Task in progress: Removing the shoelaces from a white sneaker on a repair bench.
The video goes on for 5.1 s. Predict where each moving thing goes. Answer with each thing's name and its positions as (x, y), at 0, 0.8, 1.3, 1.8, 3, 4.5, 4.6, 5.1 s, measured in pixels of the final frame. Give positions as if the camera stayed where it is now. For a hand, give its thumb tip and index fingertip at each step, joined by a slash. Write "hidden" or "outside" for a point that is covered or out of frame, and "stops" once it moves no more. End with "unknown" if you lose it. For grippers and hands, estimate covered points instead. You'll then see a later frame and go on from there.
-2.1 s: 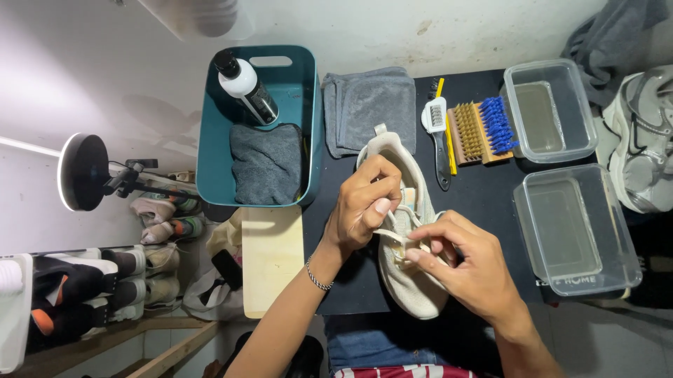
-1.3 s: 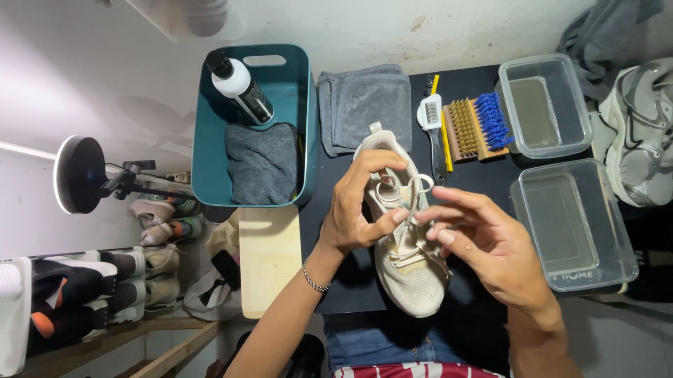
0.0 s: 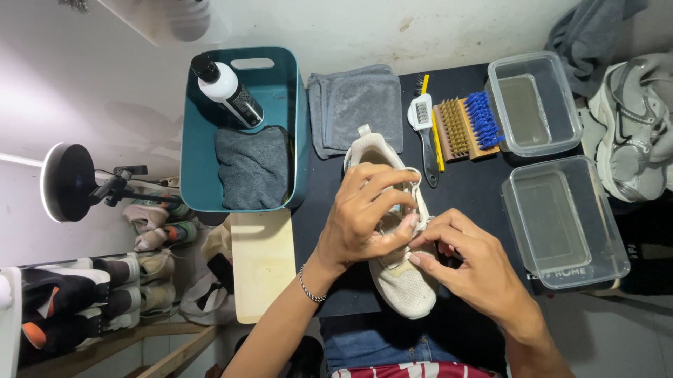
white shoelace: (412, 247) (415, 246) (415, 245) (417, 254) (443, 260) (436, 253) (434, 254) (440, 244)
left hand: (415, 209)/(406, 208) (394, 207)/(401, 207) (391, 213)/(405, 209) (393, 207)/(405, 210) stops
right hand: (413, 259)/(411, 249) (423, 263)/(433, 251) (425, 247)/(424, 248) (418, 259)/(427, 250) (449, 261)/(446, 255) (421, 256)/(425, 244) (418, 251)/(428, 253) (459, 237)/(458, 243)

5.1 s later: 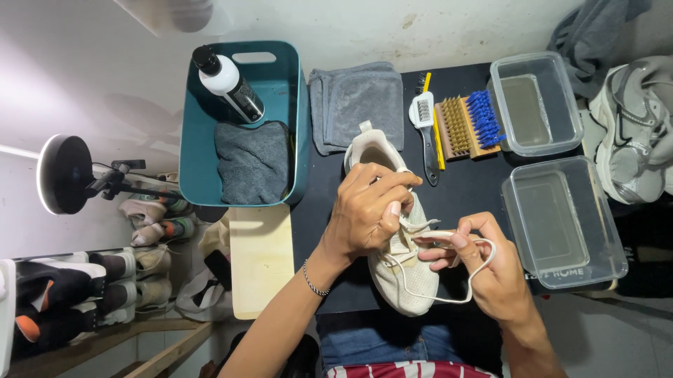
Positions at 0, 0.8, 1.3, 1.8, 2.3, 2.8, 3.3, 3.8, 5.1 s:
white shoelace: (440, 242) (423, 261) (404, 245) (402, 236) (399, 247) (410, 255) (401, 251) (409, 252) (440, 236)
left hand: (395, 203)/(400, 211) (395, 196)/(382, 208) (374, 196)/(368, 217) (366, 198)/(366, 223) (367, 197)/(367, 222) stops
right hand: (458, 235)/(457, 241) (450, 300)/(430, 240) (399, 257)/(390, 244) (406, 254)/(386, 245) (398, 261)/(391, 243) (432, 260)/(435, 266) (389, 261)/(395, 258) (426, 246)/(434, 262) (505, 203)/(496, 197)

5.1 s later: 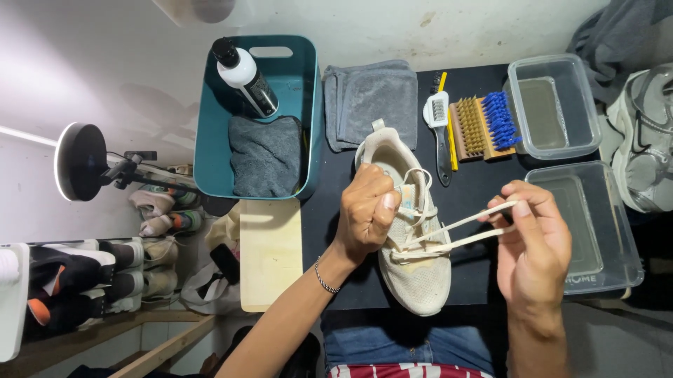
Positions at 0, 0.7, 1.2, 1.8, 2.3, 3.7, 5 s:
white shoelace: (452, 236) (416, 247) (453, 231) (426, 222) (429, 225) (432, 224) (432, 251)
left hand: (387, 194)/(381, 216) (393, 194)/(384, 215) (393, 193)/(383, 215) (398, 201)/(388, 217) (402, 199)/(385, 221) (411, 197)/(390, 217) (409, 192)/(389, 218)
right hand: (520, 205)/(511, 199) (413, 249)/(421, 239) (518, 208)/(554, 215) (404, 256)/(405, 225) (428, 245)/(440, 227) (405, 268)/(408, 252) (428, 299)/(443, 300)

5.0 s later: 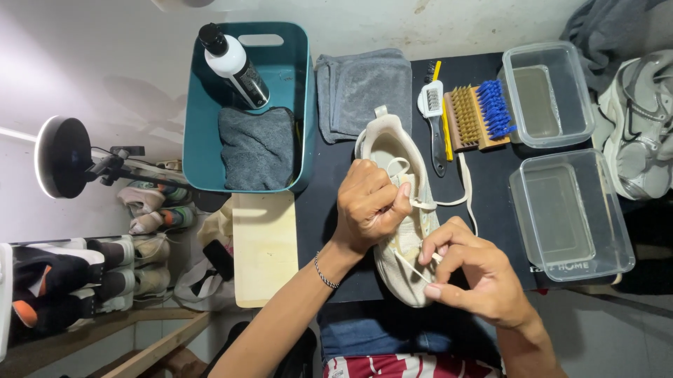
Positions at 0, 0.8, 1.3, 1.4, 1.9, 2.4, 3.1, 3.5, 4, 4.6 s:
white shoelace: (428, 242) (429, 258) (432, 253) (436, 256) (427, 237) (431, 238) (430, 238) (434, 242) (432, 237) (433, 232)
right hand: (425, 290)/(439, 290) (405, 270)/(416, 272) (435, 266)/(445, 267) (408, 272)/(422, 257) (427, 269)/(428, 279) (440, 257)/(437, 264) (409, 306)/(418, 306) (446, 285)/(451, 295) (411, 270)/(416, 265) (440, 278)/(444, 288)

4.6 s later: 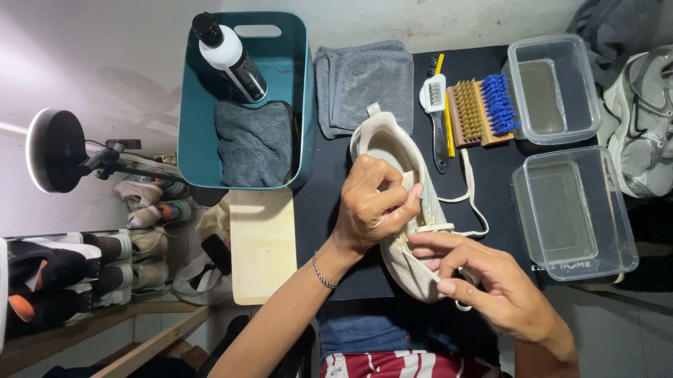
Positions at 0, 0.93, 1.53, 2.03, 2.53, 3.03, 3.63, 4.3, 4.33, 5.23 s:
white shoelace: (436, 231) (435, 249) (457, 247) (450, 235) (453, 232) (475, 230) (466, 211) (464, 240) (465, 242) (454, 252)
left hand: (418, 182)/(395, 206) (422, 184)/(393, 213) (416, 182)/(393, 208) (416, 181)/(391, 207) (446, 195)/(411, 201) (423, 184)/(403, 200) stops
right hand: (442, 279)/(446, 289) (441, 238)/(438, 244) (477, 236)/(475, 237) (444, 241)/(453, 236) (449, 249)/(461, 260) (547, 254)/(544, 259) (453, 249)/(450, 236) (470, 289)/(473, 285) (471, 300)/(474, 296) (453, 241)/(459, 249)

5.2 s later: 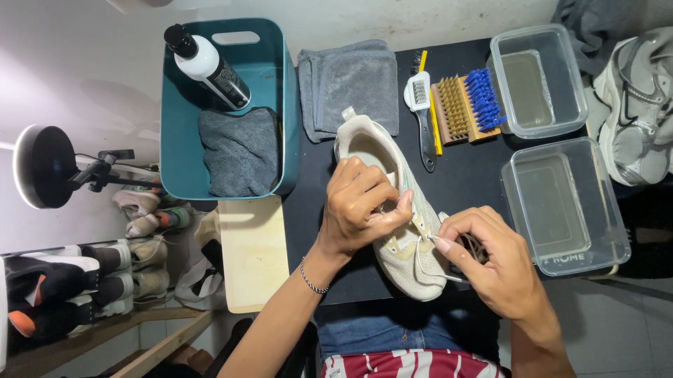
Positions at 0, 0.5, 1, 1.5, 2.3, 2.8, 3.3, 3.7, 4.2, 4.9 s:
white shoelace: (442, 252) (464, 236) (469, 251) (485, 262) (449, 238) (482, 239) (469, 233) (451, 219) (459, 229) (450, 219)
left hand: (408, 186)/(388, 203) (407, 180)/(388, 199) (407, 182)/(387, 201) (408, 183)/(388, 200) (406, 183)/(388, 200) (407, 184)/(386, 200) (409, 183)/(386, 199) (423, 208)/(404, 205) (431, 230)/(424, 228) (414, 203)/(423, 199)
right hand: (440, 241)/(446, 249) (498, 225)/(501, 232) (509, 278)/(501, 254) (565, 313)/(558, 299) (431, 241)/(439, 222) (518, 223)/(504, 228) (475, 229)/(483, 215) (442, 247)/(438, 232) (466, 216)/(463, 229) (432, 244)/(435, 219)

